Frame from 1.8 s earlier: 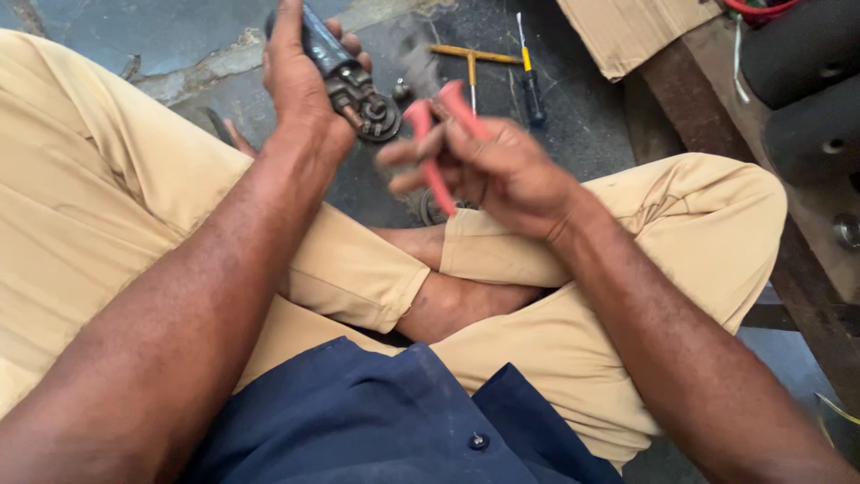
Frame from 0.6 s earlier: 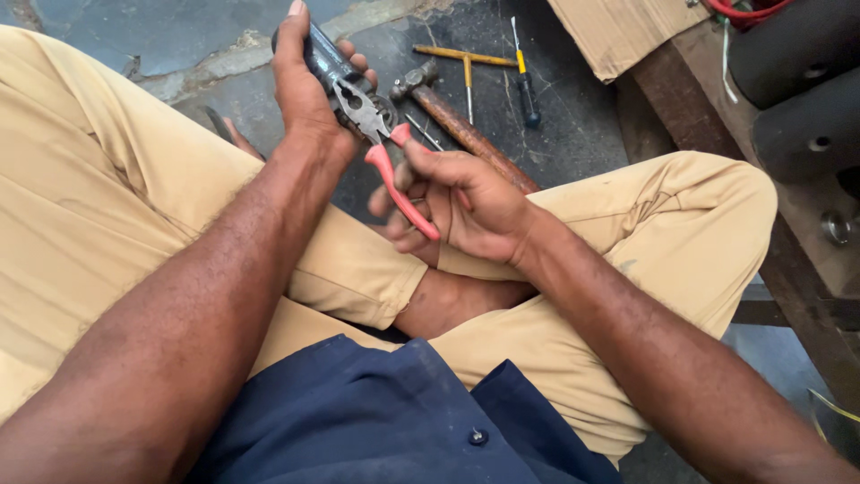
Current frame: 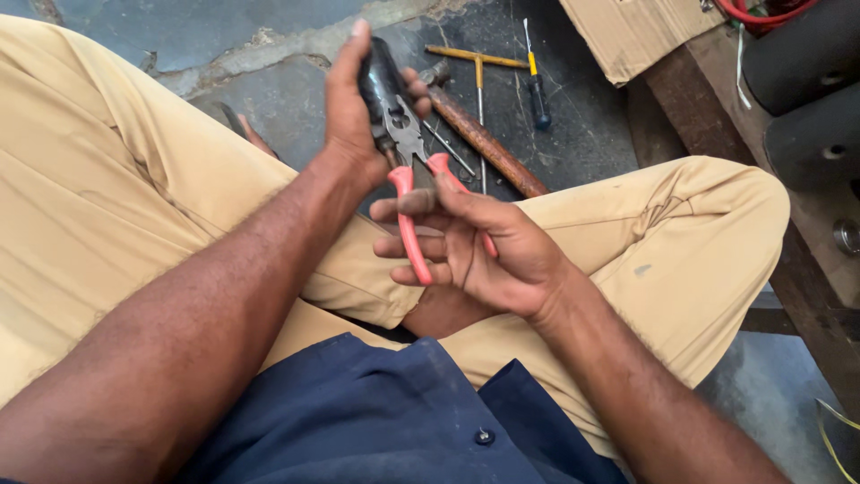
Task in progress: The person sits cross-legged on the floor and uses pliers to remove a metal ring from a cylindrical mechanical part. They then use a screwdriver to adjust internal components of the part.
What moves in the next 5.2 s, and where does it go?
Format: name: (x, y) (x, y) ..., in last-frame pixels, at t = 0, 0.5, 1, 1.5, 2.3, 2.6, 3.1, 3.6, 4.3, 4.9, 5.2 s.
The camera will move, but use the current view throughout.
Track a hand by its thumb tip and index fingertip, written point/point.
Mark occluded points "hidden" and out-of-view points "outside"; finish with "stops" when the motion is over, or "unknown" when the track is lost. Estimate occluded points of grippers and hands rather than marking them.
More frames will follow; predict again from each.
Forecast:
black cylindrical solenoid part: (382, 83) (395, 94) stops
red-handled pliers: (418, 169) (435, 195) (433, 207) (426, 207) (422, 208) (429, 201) (423, 207) (424, 206) (433, 204) (424, 205) (427, 212)
left hand: (355, 24)/(394, 60) (367, 29)/(409, 70) (357, 29)/(397, 61) (363, 34)/(391, 66) (365, 38)/(394, 66) (363, 36)/(392, 68) (360, 36)/(387, 67) stops
right hand: (453, 175)/(395, 196) (473, 203)/(423, 232) (474, 212)/(434, 236) (460, 222)/(421, 256) (465, 212)/(409, 247) (469, 208)/(409, 242) (466, 212)/(408, 244) (465, 213)/(410, 245) (473, 195)/(435, 242) (469, 205)/(412, 242) (435, 226)/(414, 261)

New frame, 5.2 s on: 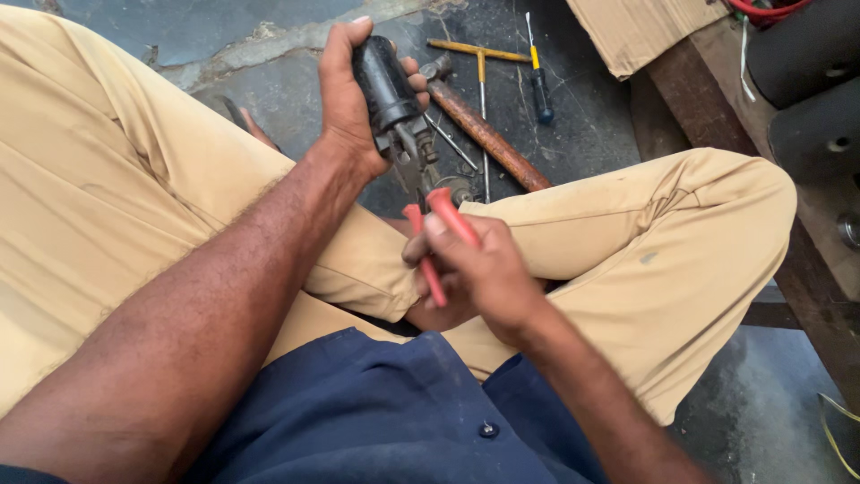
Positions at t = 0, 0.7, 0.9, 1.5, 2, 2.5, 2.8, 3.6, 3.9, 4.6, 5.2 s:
black cylindrical solenoid part: (387, 89) (380, 87) (381, 90) (376, 95) (363, 98) stops
red-handled pliers: (426, 204) (429, 194) (426, 197) (495, 104) (490, 160) stops
left hand: (358, 22)/(387, 52) (348, 20)/(380, 46) (351, 21)/(383, 49) (336, 27)/(370, 52) (317, 37)/(351, 62) (317, 45)/(338, 68) (319, 45)/(338, 67) (316, 44)/(332, 66) stops
right hand: (434, 219)/(413, 255) (475, 192)/(407, 208) (456, 204)/(420, 242) (479, 119)/(482, 151) (439, 86)/(452, 81) (387, 126)/(399, 128) (381, 130)/(392, 124) (377, 141)/(394, 123) (380, 143)/(397, 125) (375, 143)/(396, 137) (376, 143)/(397, 139)

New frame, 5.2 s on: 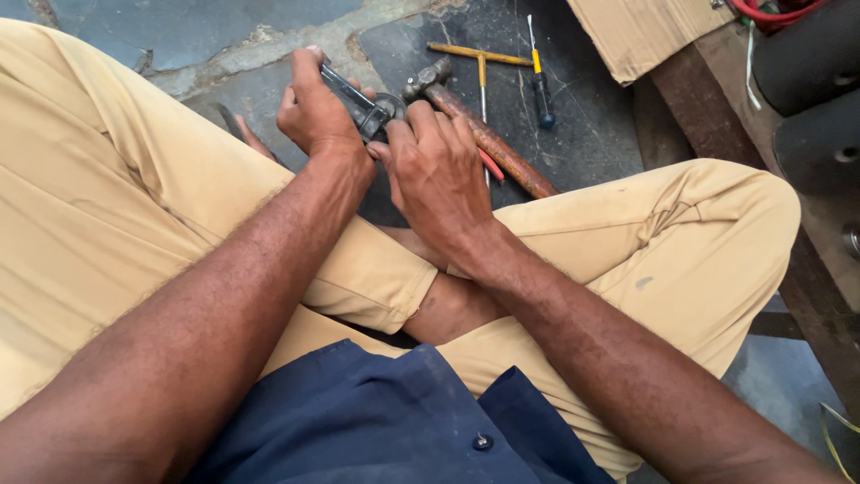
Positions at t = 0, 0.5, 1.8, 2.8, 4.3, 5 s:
right hand: (374, 148)/(396, 142) (385, 130)/(396, 128) (389, 136)/(398, 126) (396, 140)/(404, 126) (381, 149)/(389, 145) (384, 150)/(405, 132)

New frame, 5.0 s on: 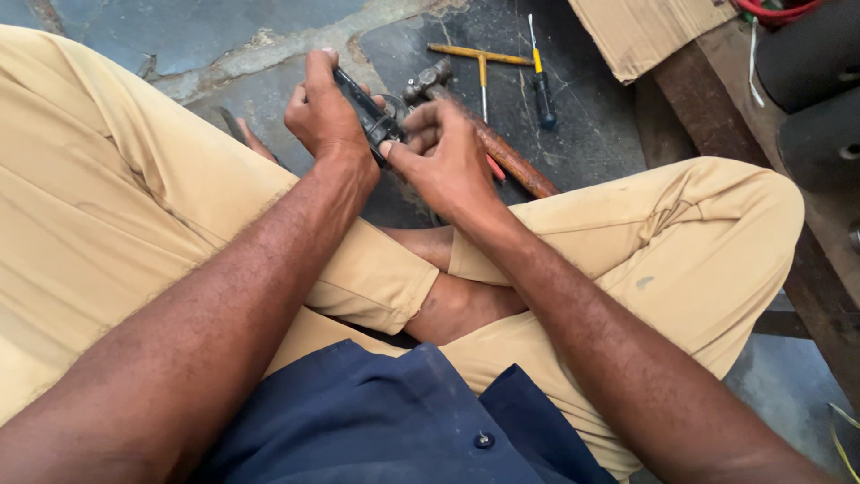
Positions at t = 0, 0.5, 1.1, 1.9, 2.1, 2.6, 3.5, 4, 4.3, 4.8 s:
right hand: (390, 148)/(411, 131) (395, 146)/(402, 130) (403, 131)/(405, 128) (390, 144)/(396, 130) (400, 127)/(397, 126) (394, 139)/(396, 129) (388, 144)/(394, 129) (398, 127)/(396, 130) (403, 126)/(398, 129) (389, 142)/(393, 130)

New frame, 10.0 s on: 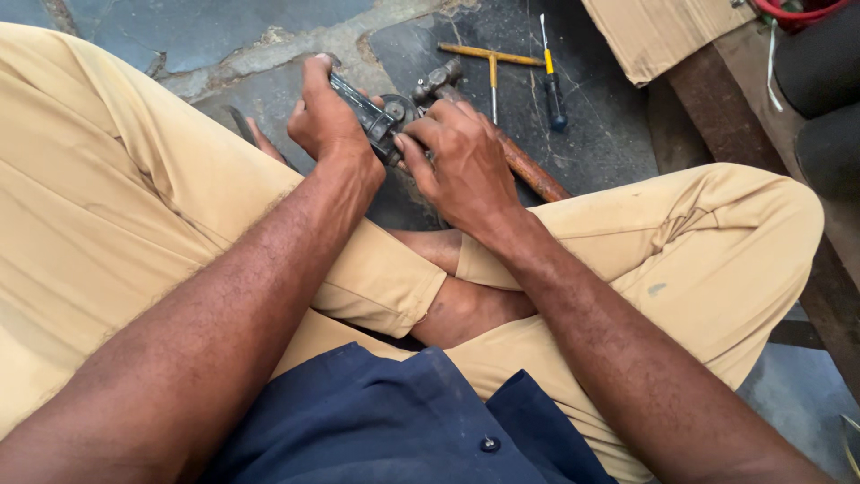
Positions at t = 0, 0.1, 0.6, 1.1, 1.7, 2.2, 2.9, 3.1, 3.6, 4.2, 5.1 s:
black cylindrical solenoid part: (364, 112) (361, 111) (368, 109) (368, 113) (388, 110) (382, 107) stops
left hand: (318, 57)/(338, 78) (318, 57)/(339, 79) (319, 55)/(340, 77) (324, 52)/(344, 78) (373, 62)/(350, 96) (364, 53)/(341, 79) (372, 47)/(332, 54) (371, 45)/(333, 54) (367, 50)/(330, 56) (370, 47)/(332, 53) (383, 50)/(343, 56)
right hand: (404, 143)/(412, 138) (398, 141)/(410, 140) (403, 141)/(412, 131) (397, 146)/(406, 148) (420, 132)/(427, 130) (412, 132)/(415, 125) (403, 131)/(411, 144) (407, 132)/(410, 145) (407, 129)/(424, 119) (403, 132)/(411, 149) (411, 144)/(423, 148)

